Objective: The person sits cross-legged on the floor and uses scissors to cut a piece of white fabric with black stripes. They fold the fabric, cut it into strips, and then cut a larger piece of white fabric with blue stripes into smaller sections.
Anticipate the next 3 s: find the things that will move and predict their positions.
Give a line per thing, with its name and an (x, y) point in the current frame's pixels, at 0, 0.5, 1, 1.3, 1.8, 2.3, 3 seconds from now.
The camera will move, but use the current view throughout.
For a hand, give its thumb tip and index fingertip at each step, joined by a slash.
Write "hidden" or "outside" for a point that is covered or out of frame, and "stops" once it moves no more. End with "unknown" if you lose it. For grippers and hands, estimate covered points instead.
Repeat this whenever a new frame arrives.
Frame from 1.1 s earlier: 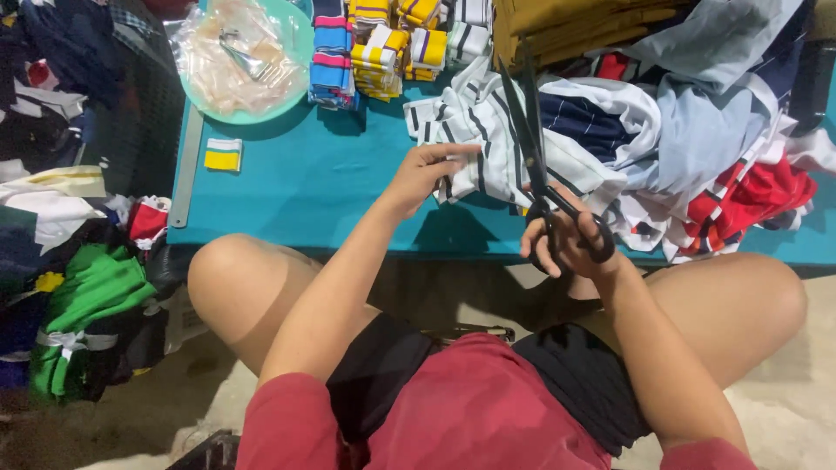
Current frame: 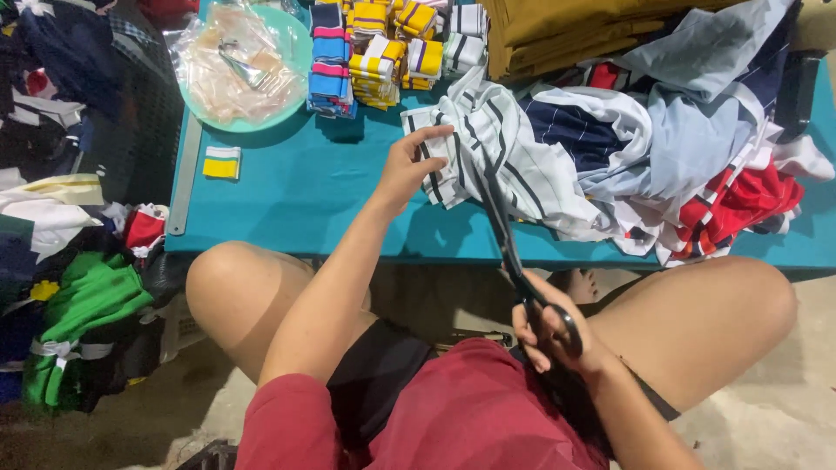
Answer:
large black scissors: (512, 261) (498, 276) (491, 263) (485, 255) stops
left hand: (445, 160)/(456, 127) (458, 181)/(463, 138) (465, 191)/(470, 140) (475, 198)/(475, 133) (480, 209)/(474, 128) (480, 216)/(473, 130) (473, 195)/(468, 132)
right hand: (548, 310)/(508, 262) (542, 341)/(492, 292) (512, 324)/(479, 270) (493, 324)/(471, 262) (487, 313)/(474, 261) (482, 316)/(473, 262) (477, 313)/(477, 259)

